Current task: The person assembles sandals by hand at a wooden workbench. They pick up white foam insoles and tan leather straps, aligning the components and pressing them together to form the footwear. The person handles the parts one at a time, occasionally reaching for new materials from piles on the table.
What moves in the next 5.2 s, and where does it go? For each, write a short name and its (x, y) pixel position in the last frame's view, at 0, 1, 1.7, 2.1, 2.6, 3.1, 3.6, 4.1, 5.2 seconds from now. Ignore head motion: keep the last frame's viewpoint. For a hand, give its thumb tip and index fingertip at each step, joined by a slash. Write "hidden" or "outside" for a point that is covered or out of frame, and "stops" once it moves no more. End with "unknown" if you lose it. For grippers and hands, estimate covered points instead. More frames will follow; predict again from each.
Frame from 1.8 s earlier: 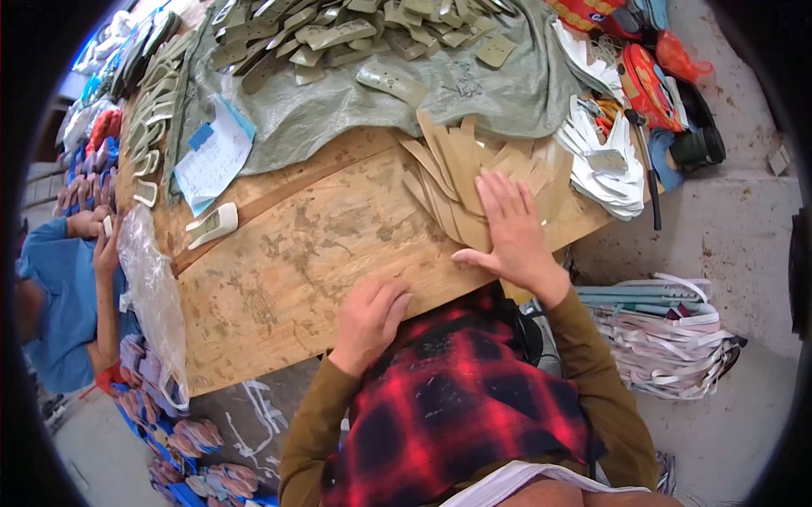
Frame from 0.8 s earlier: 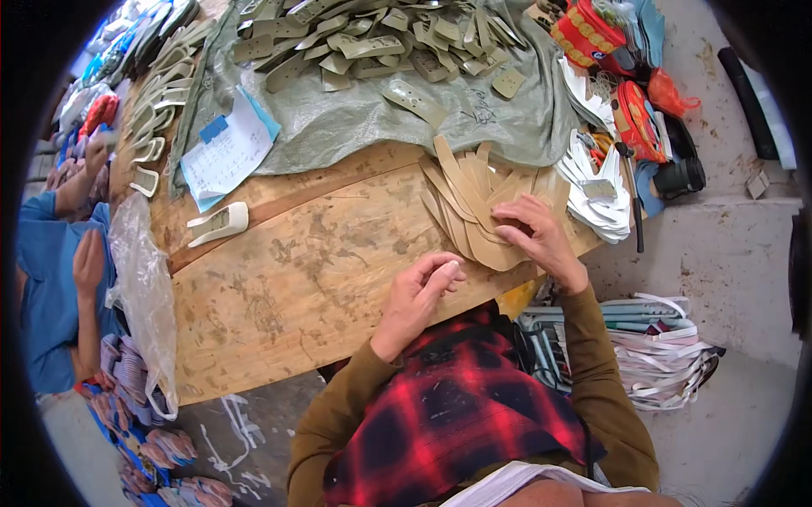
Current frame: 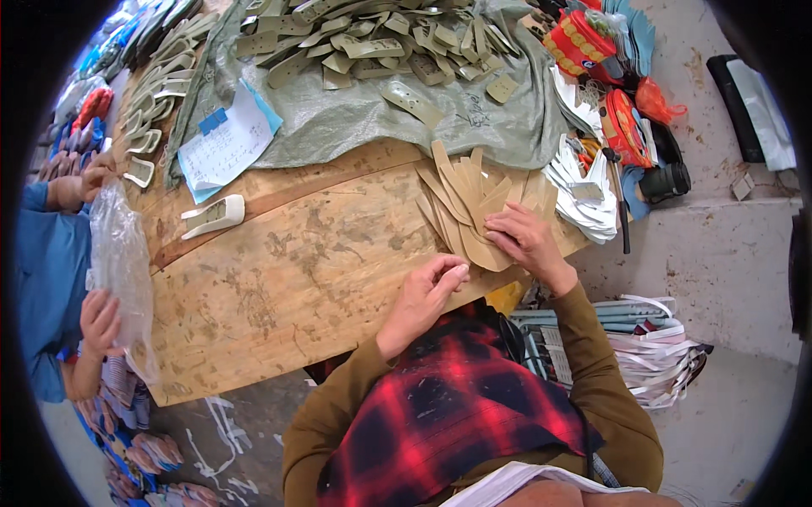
tan U-shaped strap: (488, 226) (333, 255) (388, 262) (392, 278) (392, 282) (391, 278) (392, 266) (398, 268) (375, 273)
olive plastic shank plate: (411, 103) (396, 94) (550, 133) (457, 233) (425, 253) (426, 250) (422, 287) (406, 287) (398, 281)
left hand: (461, 270)/(465, 265) (323, 245)/(339, 223) (356, 250)/(383, 227) (360, 264)/(385, 243) (371, 266)/(398, 246) (373, 263)/(402, 243) (367, 259)/(367, 270) (380, 295)/(383, 275) (377, 246)/(380, 254)
right hand: (494, 236)/(491, 225) (399, 102)/(393, 80) (552, 161)/(535, 147) (443, 265)/(428, 239) (422, 275)/(407, 242) (422, 274)/(408, 241) (435, 288)/(426, 269) (421, 285)/(416, 272) (397, 308)/(390, 288)

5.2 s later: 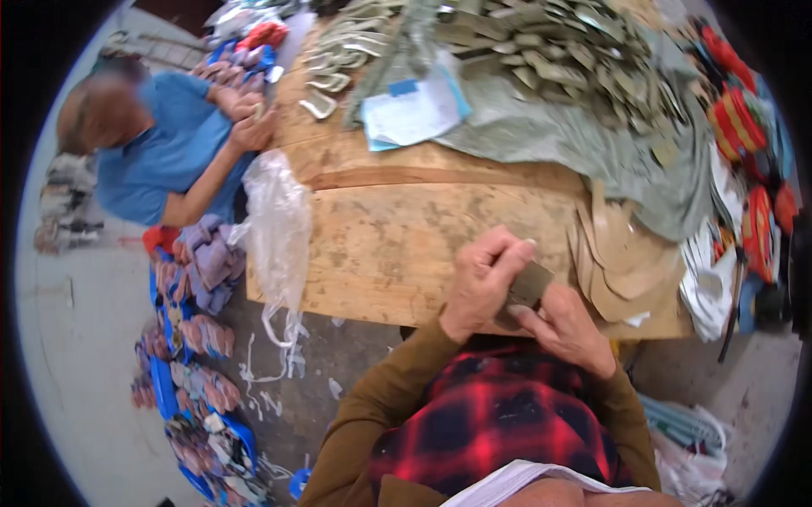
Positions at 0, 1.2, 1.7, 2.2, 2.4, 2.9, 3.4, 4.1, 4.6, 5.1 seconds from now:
tan U-shaped strap: (518, 269) (525, 256) (529, 239) (544, 226) (545, 228) (544, 232) (550, 280) (541, 286) (516, 293) (410, 239)
olive plastic shank plate: (527, 289) (508, 272) (518, 256) (536, 248) (534, 249) (531, 262) (536, 305) (543, 291) (528, 303) (413, 235)
left hand: (525, 249)/(524, 257) (509, 286)/(507, 264) (512, 264)/(511, 247) (524, 244)/(522, 221) (525, 242)/(520, 221) (516, 261)/(519, 246) (528, 295)/(529, 294) (522, 286)/(528, 281) (539, 307)/(544, 299) (422, 225)/(416, 210)
right hand: (517, 311)/(518, 291) (532, 247)/(519, 248) (532, 237)/(523, 233) (551, 230)/(537, 230) (550, 232)/(538, 232) (552, 225)/(545, 227) (573, 281)/(557, 269) (585, 286)/(560, 281) (548, 284)/(540, 292) (634, 254)/(636, 247)

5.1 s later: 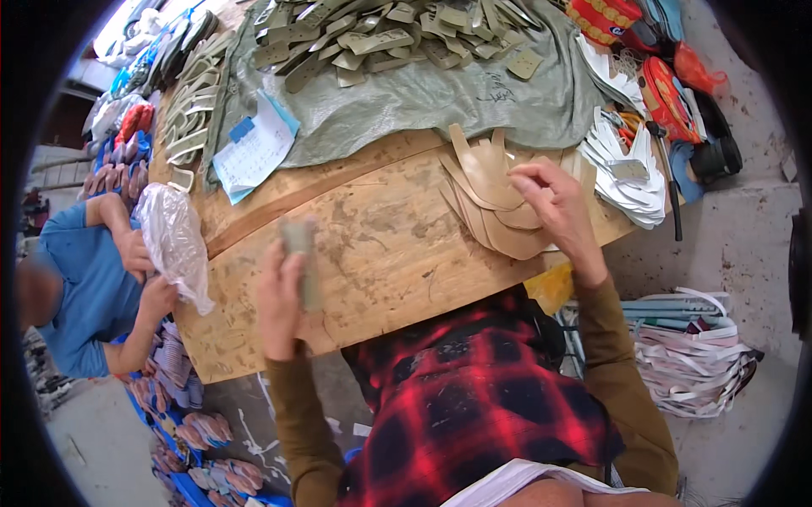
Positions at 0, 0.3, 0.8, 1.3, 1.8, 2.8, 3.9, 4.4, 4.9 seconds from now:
tan U-shaped strap: (302, 269) (229, 279) stops
olive plastic shank plate: (302, 264) (234, 278) stops
tan U-shaped strap: (501, 199) (502, 200) (434, 206) (364, 231) (371, 241) (393, 259) stops
olive plastic shank plate: (524, 62) (524, 62) (524, 62) (539, 77) (576, 97) (477, 191) stops
left hand: (295, 255)/(289, 242) (307, 244)/(288, 220) (414, 196)/(431, 192) (335, 233)/(356, 217) (344, 238)/(369, 213) (361, 252)/(389, 229) (364, 254)/(394, 232) (364, 254)/(395, 233) unknown
right hand: (517, 181)/(518, 173) (510, 199)/(521, 191) (519, 72)/(510, 78) (532, 51)/(536, 63) (593, 96)/(554, 87) (485, 206)/(471, 193) stops

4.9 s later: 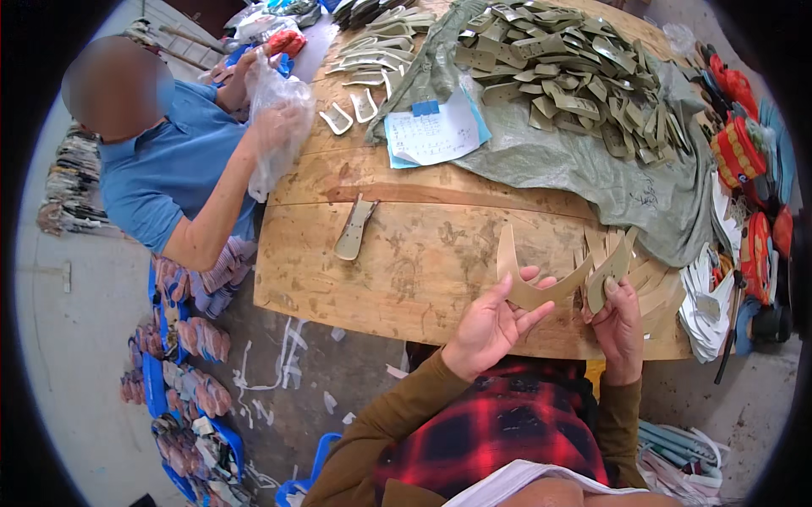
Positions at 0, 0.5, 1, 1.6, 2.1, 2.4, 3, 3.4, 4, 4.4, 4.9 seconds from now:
tan U-shaped strap: (529, 295) (529, 293) (548, 195) (550, 196) (551, 196) (548, 195) (539, 194) (537, 276) (528, 300) (535, 296) (540, 307)
olive plastic shank plate: (609, 271) (605, 269) (557, 315) (556, 325) (554, 321) (553, 320) (550, 319) (603, 282) (568, 299) (566, 312) (550, 328)
right hand: (611, 281)/(601, 265) (606, 280)/(597, 266) (547, 320)/(554, 309) (548, 329)/(553, 319) (545, 326)/(550, 318) (546, 323)/(550, 318) (544, 323)/(551, 319) (591, 292)/(598, 269) (554, 313)/(564, 289) (557, 319)/(569, 301) (556, 335)/(561, 319)

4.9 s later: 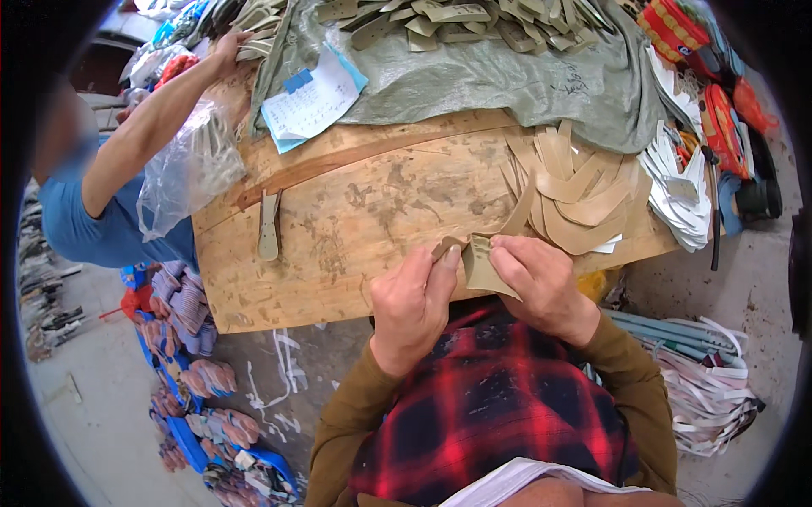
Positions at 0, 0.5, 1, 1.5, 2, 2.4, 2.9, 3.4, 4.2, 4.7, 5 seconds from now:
tan U-shaped strap: (466, 246) (457, 248) (461, 239) (454, 242) (452, 245) (447, 225) (455, 227) (463, 232) (446, 271) (307, 204) (289, 212)
olive plastic shank plate: (485, 266) (475, 259) (477, 247) (468, 258) (472, 253) (431, 269) (448, 266) (463, 252) (461, 272) (302, 202) (295, 212)
tan U-shaped strap: (565, 191) (565, 191) (565, 191) (565, 191) (565, 191) (565, 191) (565, 191) (565, 191) (565, 191) (561, 193) (540, 164)
left hand: (452, 254)/(451, 243) (432, 256)/(430, 248) (444, 257)/(446, 234) (453, 215)/(454, 224) (469, 267)/(475, 252) (428, 254)/(420, 242) (441, 257)/(430, 250) (438, 245)/(437, 242) (470, 277)/(471, 263) (317, 214)/(304, 197) (490, 222)/(496, 202)
right hand: (500, 270)/(496, 253) (492, 265)/(490, 249) (486, 259)/(487, 237) (476, 280)/(466, 251) (482, 276)/(472, 244) (479, 243)/(463, 213) (466, 234)/(456, 221) (481, 236)/(464, 226) (472, 229)/(474, 245) (561, 194)/(568, 184) (541, 196)/(548, 184)

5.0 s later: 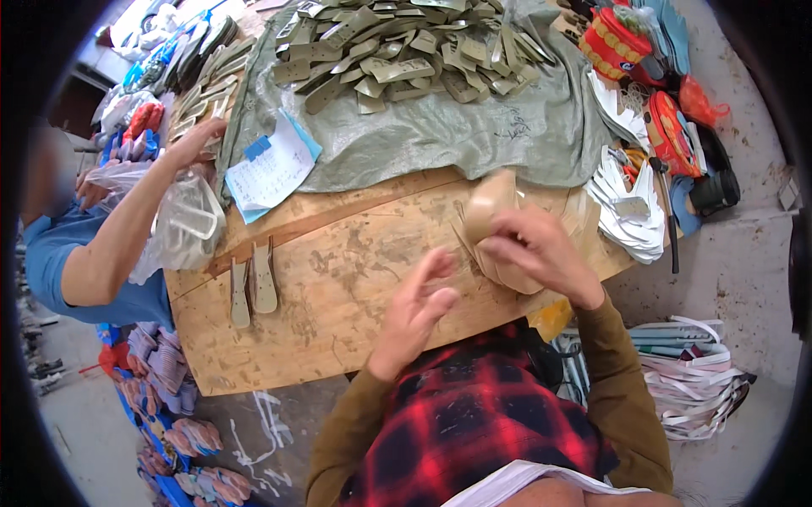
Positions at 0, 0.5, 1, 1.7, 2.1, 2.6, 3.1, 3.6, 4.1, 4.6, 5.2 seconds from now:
tan U-shaped strap: (486, 218) (393, 278) (388, 271) (402, 318) (399, 318) (402, 317) (402, 315) (406, 311) (396, 291) (387, 281) (419, 305)
olive plastic shank plate: hidden hidden hidden (535, 29) (407, 52) (415, 107) stops
olive plastic shank plate: hidden hidden hidden hidden hidden (498, 54) (503, 71) (528, 102) (412, 175) (393, 201) (393, 201)
olive plastic shank plate: hidden hidden hidden hidden hidden hidden (491, 80) (491, 80) (491, 82) (488, 196) (494, 256)
left hand: (444, 279)/(449, 259) (373, 264)/(393, 263) (361, 260)/(380, 258) (375, 292)/(395, 315) (373, 295)/(392, 314) (377, 295)/(394, 308) (375, 292)/(392, 308) (381, 291)/(399, 299) (361, 287)/(391, 278) (363, 277)/(384, 257) (391, 290)/(423, 273)
right hand: (490, 248)/(496, 235) (446, 44)/(468, 44) (430, 90)/(432, 74) (544, 40)/(546, 23) (442, 33)/(435, 29) (456, 77)/(461, 63) (503, 75)/(508, 60) (526, 108)/(534, 90) (485, 84)/(497, 68) (519, 210)/(513, 169) (473, 297)/(466, 259)

